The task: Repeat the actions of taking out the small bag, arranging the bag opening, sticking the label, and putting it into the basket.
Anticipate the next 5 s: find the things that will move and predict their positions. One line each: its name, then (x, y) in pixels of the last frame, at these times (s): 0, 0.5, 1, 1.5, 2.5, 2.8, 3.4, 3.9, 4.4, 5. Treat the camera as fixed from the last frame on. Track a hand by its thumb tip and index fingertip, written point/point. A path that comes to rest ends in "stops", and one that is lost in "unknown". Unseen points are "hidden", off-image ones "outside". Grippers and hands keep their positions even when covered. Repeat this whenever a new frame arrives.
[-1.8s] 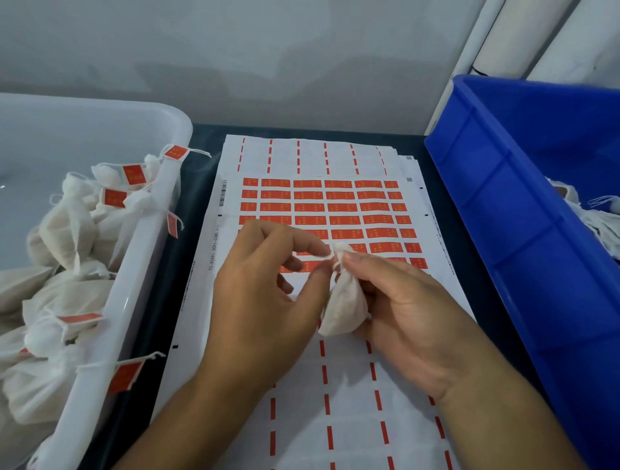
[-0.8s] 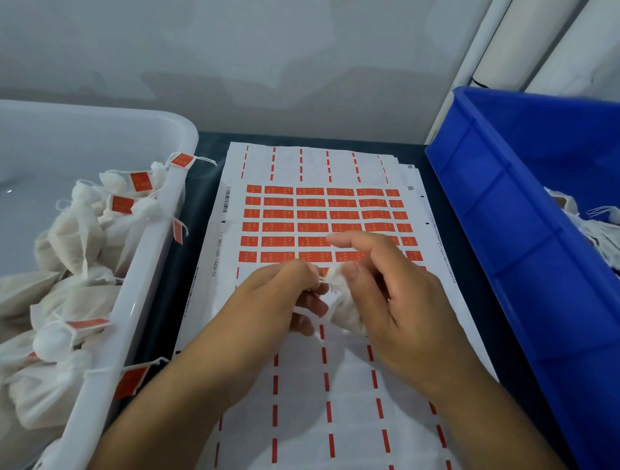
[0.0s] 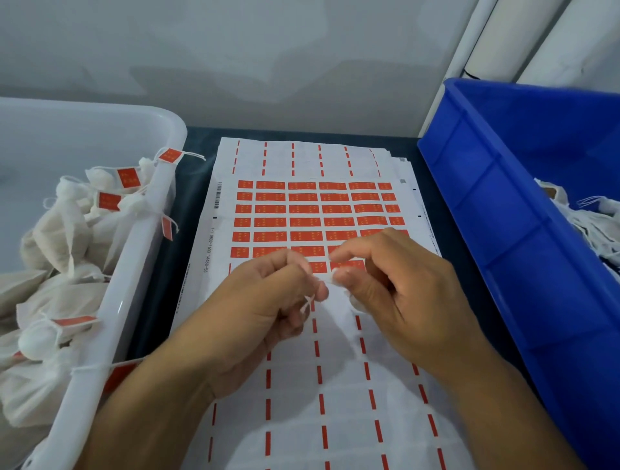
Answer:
small white drawstring pouch: (355, 300) (336, 287) (324, 322) (358, 291) (374, 244) (370, 239) (352, 232) (354, 237) (359, 236) (363, 233)
sheet of red labels: (322, 269) (322, 269) (322, 269) (322, 269) (324, 270) (336, 268) (336, 245) (343, 252) (350, 251) (349, 250)
red sticker label: hidden hidden hidden (280, 267) (280, 267) (299, 269) (273, 232) (307, 259) (322, 254) (331, 255)
left hand: (328, 292)/(316, 292) (310, 281)/(305, 255) (302, 270)/(290, 242) (260, 241)/(245, 223) (239, 246)/(228, 220) (261, 243)/(234, 222) (269, 234)/(260, 219) (291, 260)/(273, 230) (303, 259)/(273, 225) (311, 265)/(285, 220)
right hand: (338, 266)/(333, 254) (319, 289)/(321, 274) (312, 281)/(313, 307) (355, 229)/(348, 251) (376, 208)/(398, 191) (374, 214)/(385, 199) (274, 256)/(282, 230) (312, 273)/(316, 255) (311, 271)/(311, 253) (326, 260)/(323, 262)

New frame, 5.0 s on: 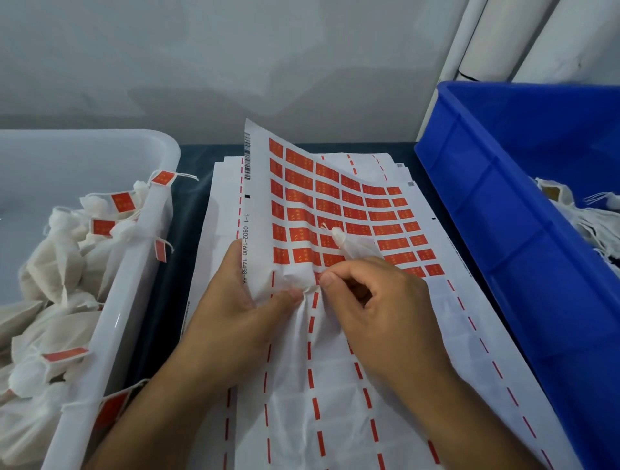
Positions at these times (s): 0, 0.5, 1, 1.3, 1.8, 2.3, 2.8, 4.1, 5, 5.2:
small white drawstring pouch: (358, 247) (356, 250) (356, 248) (356, 248) (345, 253) (354, 265) (353, 264) (322, 313) (310, 345) (312, 350)
sheet of red labels: (344, 266) (343, 267) (339, 268) (338, 268) (332, 287) (334, 307) stops
red sticker label: (319, 278) (317, 279) (315, 276) (318, 278) (352, 253) (385, 227) (388, 230) (344, 250) (314, 293) (295, 290)
left hand: (307, 282)/(279, 237) (304, 282)/(283, 240) (300, 282)/(281, 241) (302, 283)/(281, 240) (298, 296)/(252, 219) (336, 228)/(326, 204) (327, 250)/(340, 228) (305, 265)/(319, 242) (314, 301)/(323, 254) (325, 314)/(338, 263)
right hand: (321, 276)/(319, 278) (318, 282)/(314, 282) (319, 281)/(318, 284) (318, 275)/(325, 289) (348, 253)/(341, 264) (368, 250)/(375, 246) (385, 251)/(380, 240) (329, 258)/(337, 246) (342, 270)/(324, 272) (321, 282)/(338, 263)

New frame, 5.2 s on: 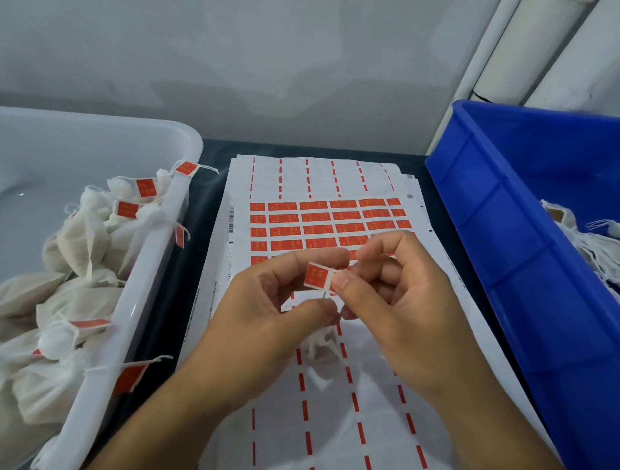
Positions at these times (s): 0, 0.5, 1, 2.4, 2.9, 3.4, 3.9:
red sticker label: (319, 277) (314, 280) (321, 279) (400, 253) (336, 274) (327, 276) (339, 260)
left hand: (334, 308)/(350, 262) (328, 291)/(346, 260) (340, 290)/(325, 221) (334, 299)/(358, 281) (335, 301)/(359, 267) (352, 296)/(339, 240) (352, 288)/(337, 254)
right hand: (333, 278)/(351, 261) (329, 280)/(351, 273) (340, 276)/(335, 275) (416, 236)/(381, 230) (354, 267)/(366, 250) (352, 271)/(340, 270) (365, 257)/(357, 257)

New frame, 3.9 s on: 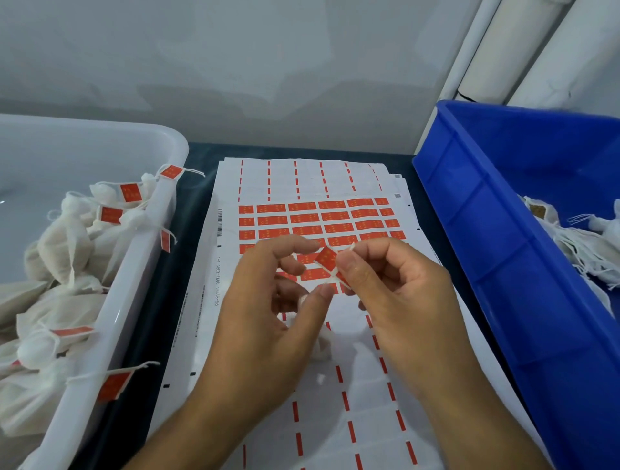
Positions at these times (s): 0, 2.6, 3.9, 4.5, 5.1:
small white drawstring pouch: (318, 339) (3, 307) stops
red sticker label: (329, 260) (40, 269) stops

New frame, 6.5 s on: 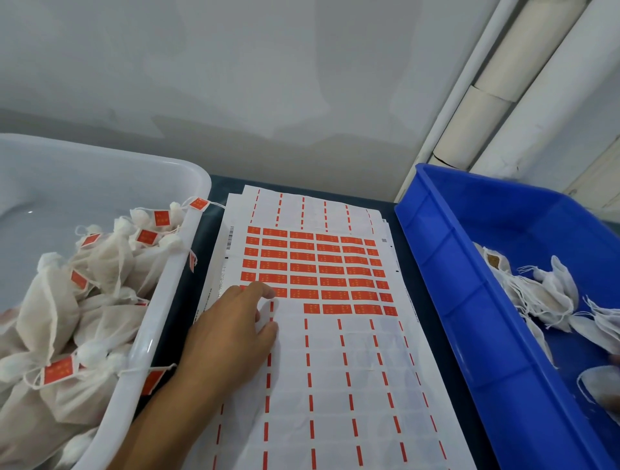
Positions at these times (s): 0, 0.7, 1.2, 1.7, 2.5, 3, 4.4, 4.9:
small white drawstring pouch: (603, 390) hidden hidden hidden (314, 338) (322, 317) (316, 336) (289, 283)

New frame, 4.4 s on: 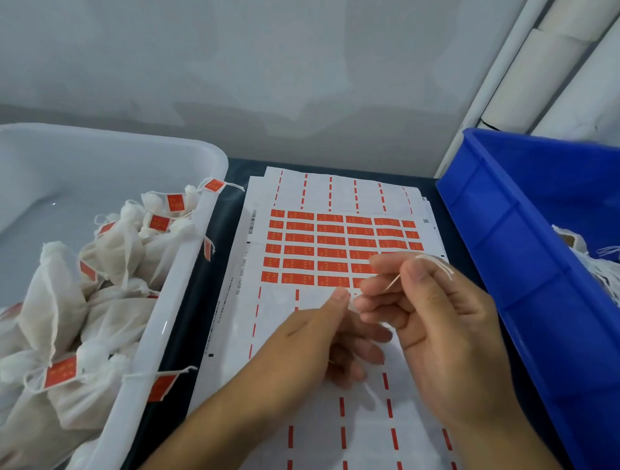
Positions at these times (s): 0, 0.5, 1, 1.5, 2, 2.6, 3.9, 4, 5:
small white drawstring pouch: (351, 339) (316, 273) (325, 290) (341, 298) (336, 339) (342, 337) (376, 316) (379, 319) (380, 332)
left hand: (345, 281)/(387, 334) (303, 268)/(346, 276) (326, 298)/(342, 319) (367, 323)/(380, 329) (342, 305)/(367, 334) (339, 294)/(361, 312) (365, 314)/(385, 319) (366, 309)/(381, 316) (358, 302)/(362, 308)
right hand: (420, 268)/(378, 267) (354, 292)/(329, 306) (389, 278)/(357, 283) (342, 315)/(321, 303) (349, 310)/(340, 310) (359, 338)/(342, 322) (381, 302)/(370, 290) (380, 298)/(371, 291) (370, 292)/(346, 290)

